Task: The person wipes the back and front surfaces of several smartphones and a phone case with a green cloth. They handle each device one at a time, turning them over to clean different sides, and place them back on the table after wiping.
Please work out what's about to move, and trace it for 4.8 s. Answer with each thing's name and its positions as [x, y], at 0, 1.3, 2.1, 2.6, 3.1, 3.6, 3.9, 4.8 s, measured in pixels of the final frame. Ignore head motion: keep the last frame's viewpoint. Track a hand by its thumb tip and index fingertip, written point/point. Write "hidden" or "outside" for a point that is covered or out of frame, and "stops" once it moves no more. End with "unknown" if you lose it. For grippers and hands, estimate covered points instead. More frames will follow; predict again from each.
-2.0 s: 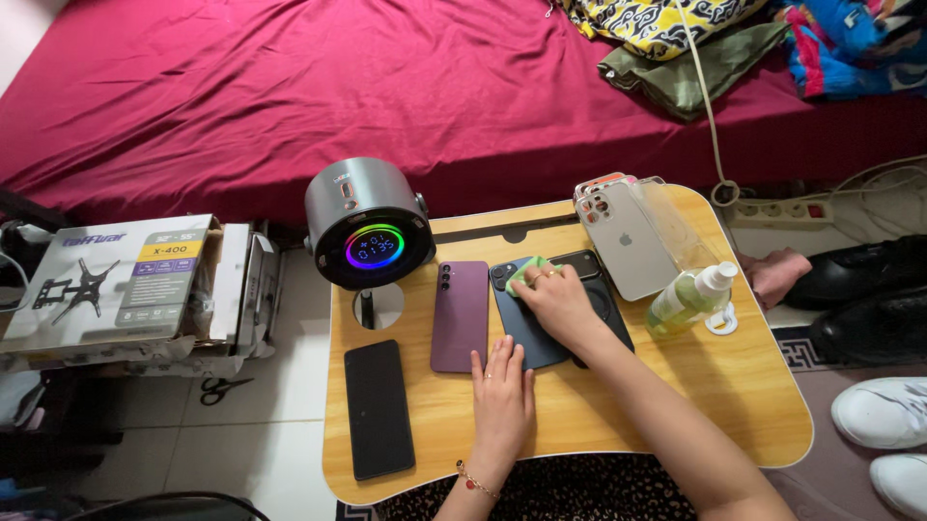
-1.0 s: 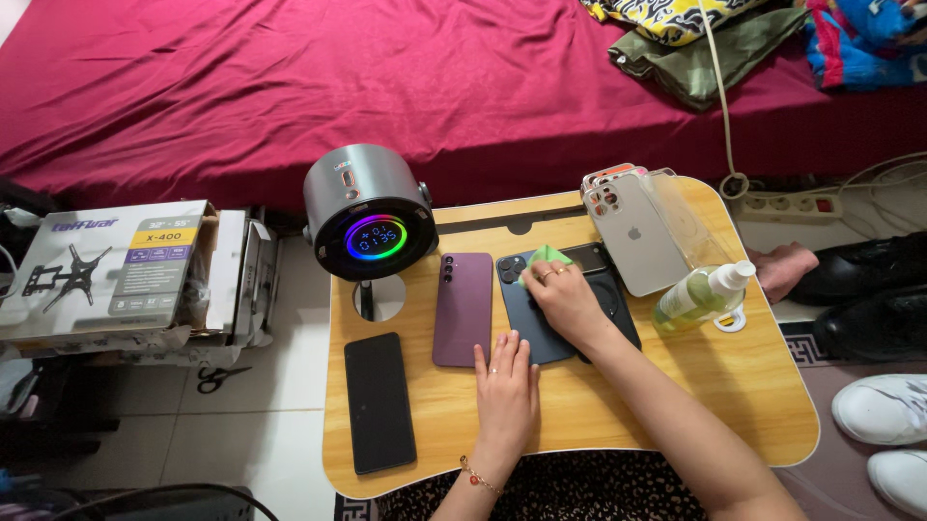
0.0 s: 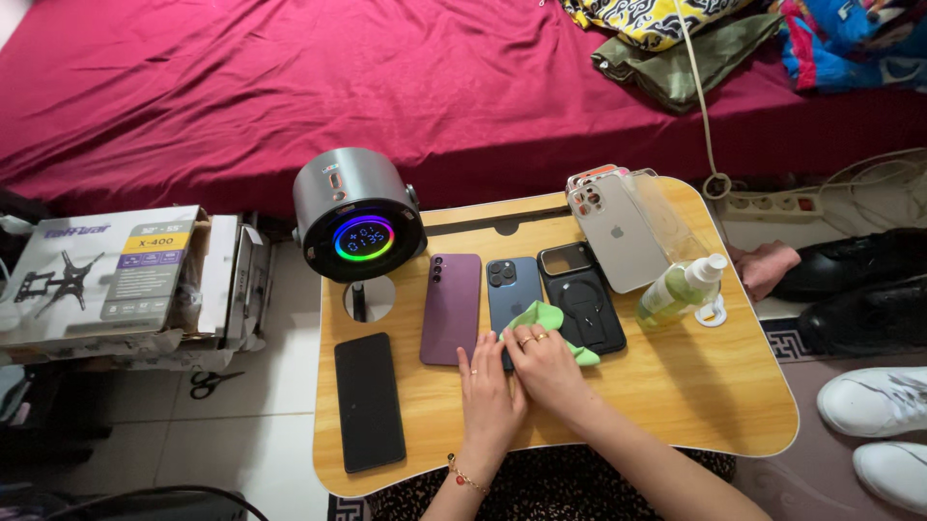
green cloth: [545, 320] [526, 334] [538, 296] [509, 276] [544, 338] [567, 351] [560, 348] [516, 342]
dark blue iPhone: [514, 301] [514, 301] [514, 301] [514, 301] [514, 301] [518, 297] [522, 304] [501, 347]
left hand: [517, 376]/[499, 337] [543, 375]/[484, 330] [541, 371]/[484, 331] [542, 371]/[491, 335] [540, 373]/[493, 338] [554, 329]/[497, 274] [535, 318]/[480, 285] [487, 367]/[514, 337]
right hand: [517, 358]/[508, 330] [542, 369]/[524, 355] [548, 321]/[534, 302] [509, 317]/[487, 295] [551, 371]/[532, 350] [580, 360]/[565, 344] [581, 361]/[569, 347] [538, 400]/[519, 370]

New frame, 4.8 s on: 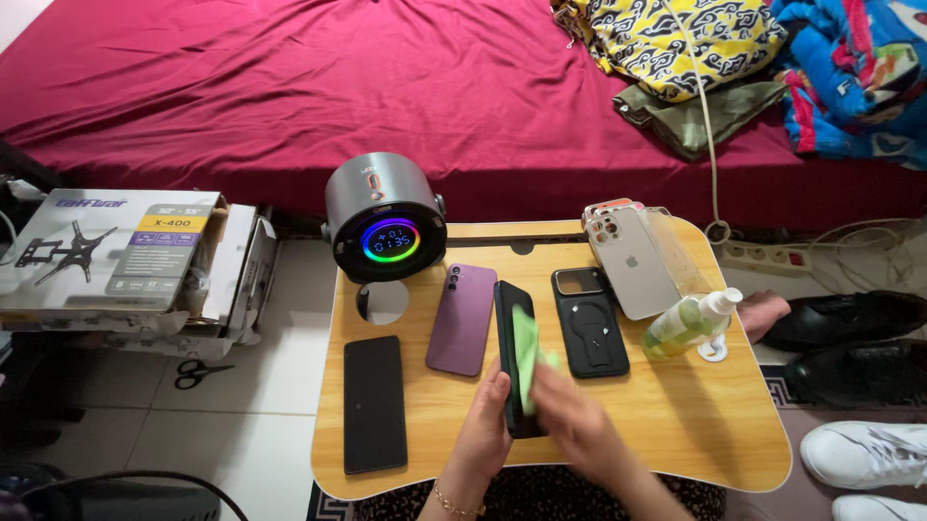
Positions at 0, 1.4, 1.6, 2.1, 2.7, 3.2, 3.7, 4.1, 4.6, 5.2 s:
green cloth: [527, 355] [564, 316] [544, 360] [579, 317] [571, 326] [525, 413] [536, 356] [569, 349] [584, 373] [594, 416]
dark blue iPhone: [513, 357] [558, 391] [555, 402] [568, 396] [546, 375] [526, 354] [546, 373] [554, 345] [546, 365] [565, 359]
left hand: [499, 376]/[523, 351] [567, 432]/[530, 356] [563, 429]/[527, 355] [577, 472]/[536, 355] [547, 420]/[540, 353] [484, 364]/[527, 362] [513, 375]/[535, 353] [557, 388]/[547, 343] [568, 386]/[514, 332] [576, 391]/[537, 354]
right hand: [543, 413]/[529, 381] [588, 330]/[564, 313] [570, 390]/[547, 380] [616, 336]/[592, 314] [580, 356]/[579, 327] [550, 466]/[540, 439] [533, 417]/[540, 337] [596, 382]/[568, 332] [584, 388]/[575, 357] [608, 396]/[594, 369]

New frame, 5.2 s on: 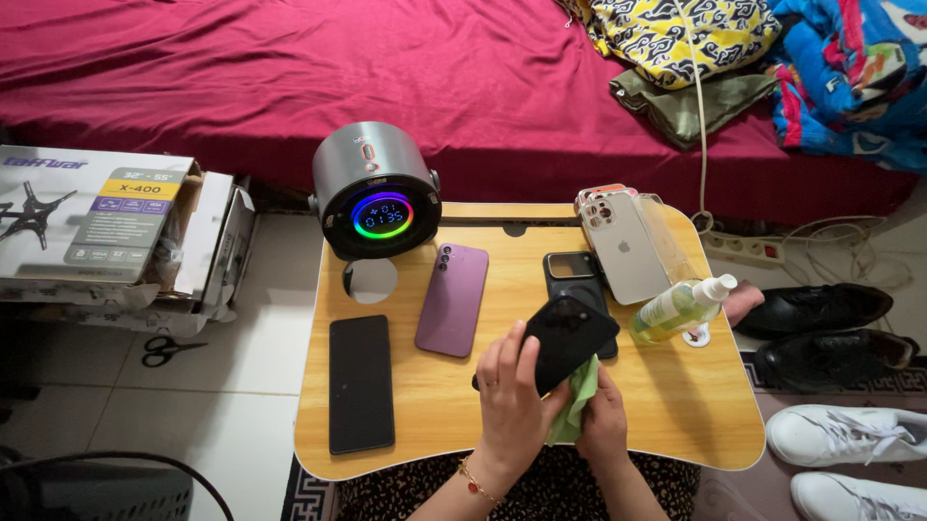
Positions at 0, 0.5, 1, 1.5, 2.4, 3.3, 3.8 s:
green cloth: [577, 401] [603, 375] [576, 382] [563, 387] [563, 399] [599, 358] [543, 334]
dark blue iPhone: [558, 343] [528, 357] [532, 352] [523, 356] [542, 352] [579, 358] [581, 343]
left hand: [565, 376]/[531, 338] [527, 367]/[519, 312] [548, 370]/[509, 311] [534, 369]/[503, 311] [562, 370]/[504, 319] [565, 372]/[543, 329] [591, 378]/[559, 327]
right hand: [591, 382]/[577, 355] [622, 382]/[608, 353] [595, 400]/[582, 375] [580, 409]/[566, 382] [580, 380]/[552, 347] [599, 332]/[581, 319] [581, 351]/[574, 323]

